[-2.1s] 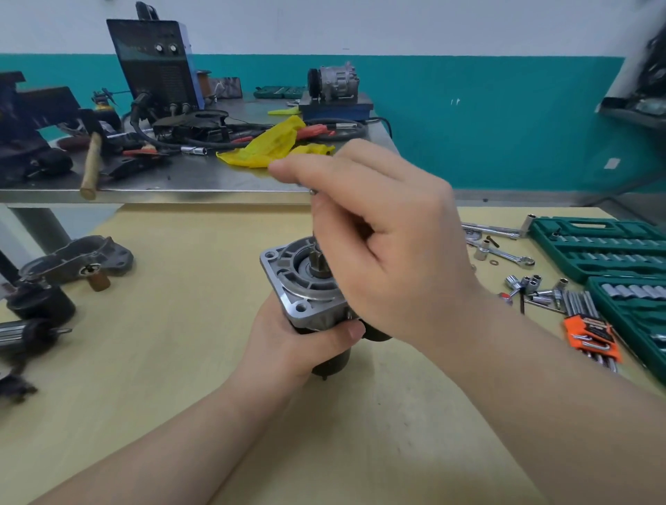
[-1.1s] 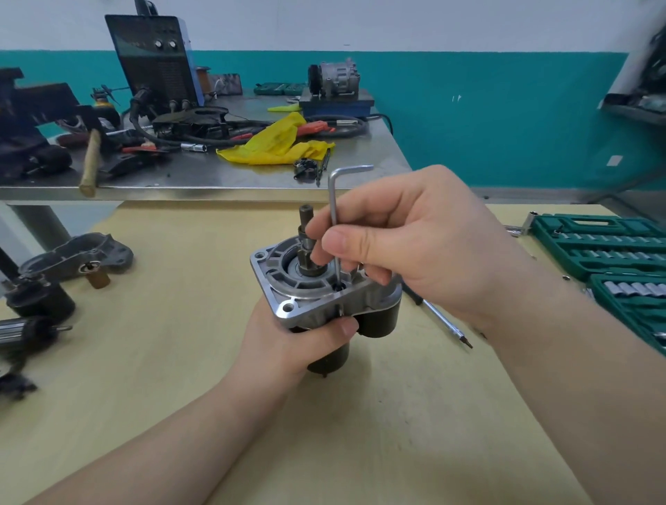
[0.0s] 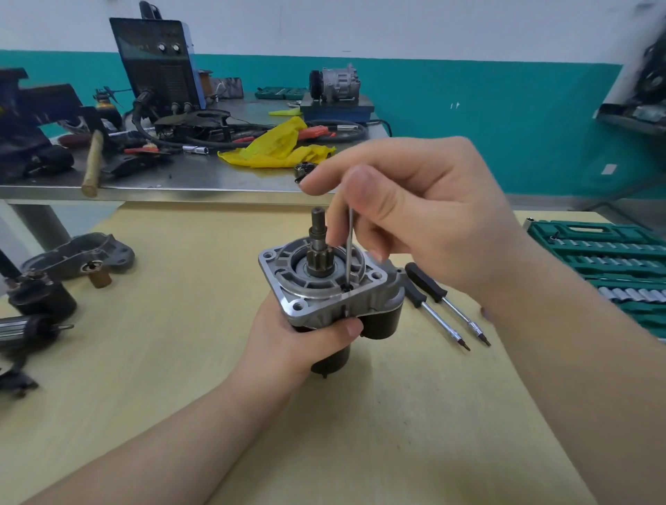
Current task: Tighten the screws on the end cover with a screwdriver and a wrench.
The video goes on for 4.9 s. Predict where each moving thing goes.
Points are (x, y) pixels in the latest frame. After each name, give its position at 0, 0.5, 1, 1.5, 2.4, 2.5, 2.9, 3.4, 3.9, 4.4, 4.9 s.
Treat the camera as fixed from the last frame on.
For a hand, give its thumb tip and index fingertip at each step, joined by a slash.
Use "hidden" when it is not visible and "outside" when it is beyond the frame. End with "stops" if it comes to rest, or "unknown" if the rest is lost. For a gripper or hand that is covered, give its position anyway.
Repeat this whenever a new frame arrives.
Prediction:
starter motor: (329, 297) (324, 297) (325, 299) (327, 298) (332, 301) (332, 301) (334, 302) (331, 302) (330, 302) (271, 281) (215, 280)
silver L-shaped hex key: (350, 229) (343, 228) (345, 230) (348, 230) (342, 235) (337, 235) (340, 234) (350, 233) (343, 230) (428, 237) hidden
left hand: (353, 323)/(347, 268) (348, 320)/(344, 271) (350, 320)/(341, 271) (352, 323)/(344, 271) (345, 321)/(345, 281) (347, 323)/(351, 286) (348, 324)/(350, 283) (344, 322)/(346, 281) (346, 318)/(342, 273) (257, 260)/(299, 252) (189, 251)/(258, 257)
right hand: (341, 173)/(310, 179) (333, 170)/(328, 177) (345, 193)/(347, 124) (305, 171)/(303, 167) (331, 189)/(329, 188) (314, 187)/(326, 185) (313, 181)/(338, 193) (332, 185)/(363, 205) (330, 174)/(374, 208) (396, 170)/(424, 198) (364, 302)/(368, 301)

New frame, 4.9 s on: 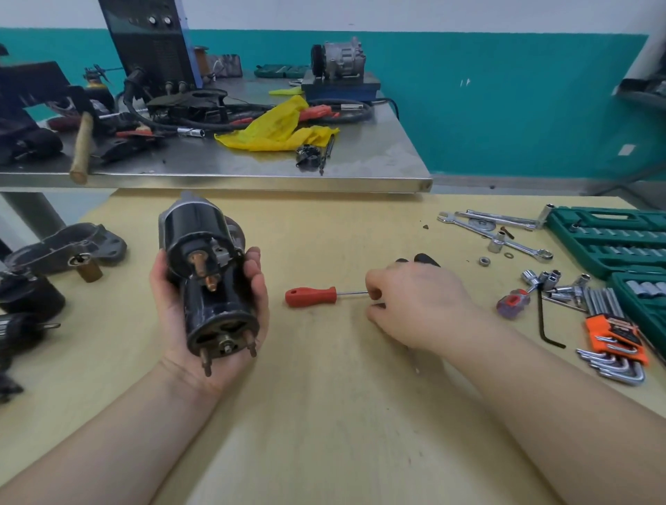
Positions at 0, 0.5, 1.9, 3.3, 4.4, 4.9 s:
starter motor: (208, 276) (247, 271) (333, 235) (310, 293) (312, 278) (306, 297)
red-handled screwdriver: (333, 296) (365, 290) (417, 359) stops
left hand: (178, 245)/(255, 250) (203, 234)/(261, 239) (265, 261)/(284, 252) (287, 287)/(328, 297) (278, 267)/(331, 277) (282, 276)/(313, 294)
right hand: (371, 298)/(376, 297) (365, 275)/(343, 256) (360, 265)/(339, 234) (351, 231)/(326, 259) (345, 230)/(325, 234) (342, 264)/(325, 285)

